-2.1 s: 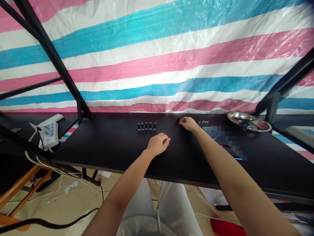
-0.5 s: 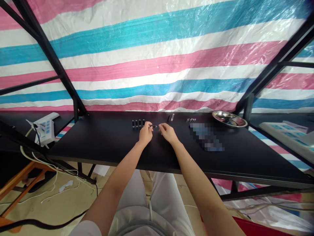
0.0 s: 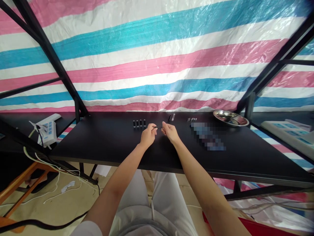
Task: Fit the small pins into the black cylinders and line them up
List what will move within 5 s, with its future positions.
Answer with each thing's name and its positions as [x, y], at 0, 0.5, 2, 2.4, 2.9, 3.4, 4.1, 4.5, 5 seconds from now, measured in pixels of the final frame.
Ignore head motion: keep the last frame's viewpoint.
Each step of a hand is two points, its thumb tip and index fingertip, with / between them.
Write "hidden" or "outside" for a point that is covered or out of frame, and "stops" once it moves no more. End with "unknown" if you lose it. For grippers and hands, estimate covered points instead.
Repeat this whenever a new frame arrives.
small black cylinder: [155, 127] [154, 128] [150, 127] [151, 128] [152, 127] [154, 129] [170, 118] stops
small clear cap: hidden hidden [156, 129] [159, 127] [161, 127] [157, 130] [171, 117] stops
left hand: [155, 129]/[157, 126] [153, 127]/[154, 129] [150, 124]/[150, 131] [153, 127]/[153, 131] [152, 129]/[153, 127] [154, 132]/[155, 128] [156, 133]/[159, 130] stops
right hand: [163, 122]/[166, 131] [161, 122]/[165, 132] [158, 130]/[156, 129] [159, 129]/[159, 126] [164, 128]/[162, 128] [157, 132]/[156, 132] [169, 121]/[170, 122] [169, 121]/[170, 122] [173, 123]/[172, 122]

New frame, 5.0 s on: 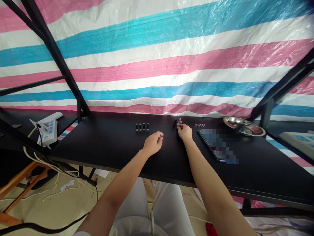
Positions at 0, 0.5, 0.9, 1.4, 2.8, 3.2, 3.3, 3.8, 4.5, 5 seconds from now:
small black cylinder: [148, 127] [147, 126] [147, 127] [158, 133] [155, 132] [152, 131] [156, 133] [159, 135] [161, 137] [176, 127]
small clear cap: hidden hidden hidden hidden [161, 134] [161, 131] [163, 129] [161, 133] [162, 138] [179, 127]
left hand: [161, 139]/[164, 136] [150, 132]/[147, 122] [150, 130]/[149, 122] [158, 134]/[159, 131] [154, 130]/[156, 130] [153, 129]/[154, 129] [157, 131]/[157, 131] [159, 134]/[159, 135] stops
right hand: [178, 127]/[177, 126] [177, 130]/[179, 128] [174, 130]/[174, 131] [167, 128]/[166, 138] [162, 136]/[161, 136] [164, 136]/[163, 136] [165, 134]/[164, 133] [161, 138]/[160, 137] [160, 140]/[161, 139] [175, 129]/[177, 131]

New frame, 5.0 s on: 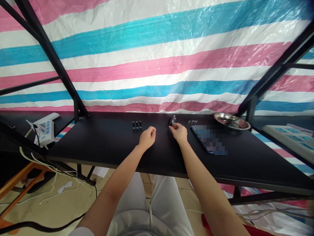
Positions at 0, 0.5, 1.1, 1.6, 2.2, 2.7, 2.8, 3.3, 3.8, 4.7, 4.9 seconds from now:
small black cylinder: [140, 125] [140, 125] [140, 125] [140, 125] [140, 123] [154, 132] [154, 132] [151, 134] stops
small clear cap: hidden hidden hidden hidden hidden hidden hidden [155, 134] [156, 136] [175, 128] [175, 127]
left hand: [154, 132]/[156, 131] [155, 132]/[157, 131] [154, 132]/[157, 131] [154, 134]/[156, 130] [142, 129]/[141, 120] [152, 131]/[153, 130] [154, 133]/[154, 131] [152, 130]/[150, 131] [153, 134]/[151, 134] [155, 136]/[154, 134] [156, 135]/[155, 133]
right hand: [170, 126]/[172, 128] [169, 125]/[170, 126] [172, 127]/[172, 127] [173, 128]/[174, 128] [163, 132]/[162, 133] [159, 130]/[156, 132] [159, 131]/[156, 132] [157, 133]/[155, 133] [159, 139]/[158, 138] [174, 132]/[174, 131] [174, 130]/[175, 130]

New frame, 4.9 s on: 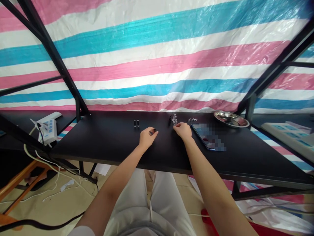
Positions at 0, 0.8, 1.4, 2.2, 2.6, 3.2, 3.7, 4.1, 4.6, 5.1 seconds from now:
small black cylinder: [152, 132] [169, 124] stops
small black cylinder: [138, 124] [138, 124] [138, 122] [154, 127] [155, 130] [152, 129] [151, 128] [146, 129] [150, 130] [149, 130]
small clear cap: hidden hidden hidden hidden hidden [158, 128] [156, 129] [157, 129] [175, 129] [175, 129]
left hand: [157, 132]/[156, 131] [171, 127]/[167, 126] [139, 124]/[137, 118] [155, 127]/[156, 126] [155, 128]/[155, 129] [153, 125]/[152, 129] [154, 127]/[152, 127] [151, 126]/[149, 127] [153, 130]/[153, 129] [153, 129]/[152, 128]
right hand: [175, 128]/[175, 128] [174, 128]/[175, 128] [162, 126]/[164, 130] [159, 126]/[157, 127] [160, 126]/[159, 126] [159, 128]/[158, 125] [158, 130]/[155, 129] [159, 132]/[158, 132] [174, 130]/[174, 129] [174, 129]/[174, 130]

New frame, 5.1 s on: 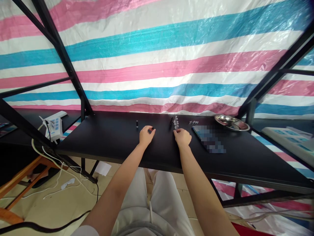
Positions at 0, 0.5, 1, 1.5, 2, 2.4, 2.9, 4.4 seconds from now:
small black cylinder: [151, 130] [151, 130] [160, 132] [170, 129] [171, 126] stops
small black cylinder: [137, 124] [137, 124] [137, 124] [137, 124] [137, 124] [137, 124] [143, 130] [149, 130]
left hand: [154, 130]/[154, 129] [155, 130]/[154, 128] [164, 134]/[163, 132] [172, 131]/[171, 130] [165, 129]/[164, 123] [139, 120]/[133, 111] [143, 126]/[144, 127] [150, 125]/[149, 133]
right hand: [175, 131]/[176, 132] [174, 132]/[178, 132] [176, 132]/[176, 133] [175, 133]/[174, 135] [174, 133]/[173, 136] [170, 132]/[174, 135] [162, 132]/[166, 136] [155, 133]/[154, 132]

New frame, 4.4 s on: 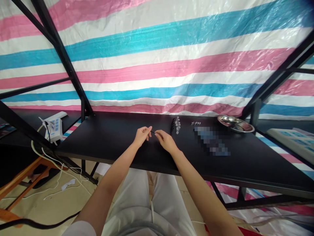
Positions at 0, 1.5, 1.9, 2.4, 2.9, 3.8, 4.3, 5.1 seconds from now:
small black cylinder: [150, 132] [171, 134] [172, 131] [169, 128] [170, 127] [170, 132] [164, 134] [138, 128]
small clear cap: [155, 133] [178, 135] [178, 134] [175, 131] [173, 133] hidden hidden hidden
left hand: [151, 127]/[150, 134] [173, 136]/[169, 134] [170, 135]/[172, 131] [167, 126]/[167, 127] [169, 128]/[172, 126] [170, 129]/[171, 130] [166, 133]/[166, 134] [142, 130]/[139, 131]
right hand: [157, 135]/[155, 134] [177, 136]/[178, 136] [178, 136]/[179, 137] [172, 135]/[173, 136] [172, 136]/[173, 137] [169, 134]/[170, 136] [165, 136]/[167, 139] [156, 138]/[154, 137]

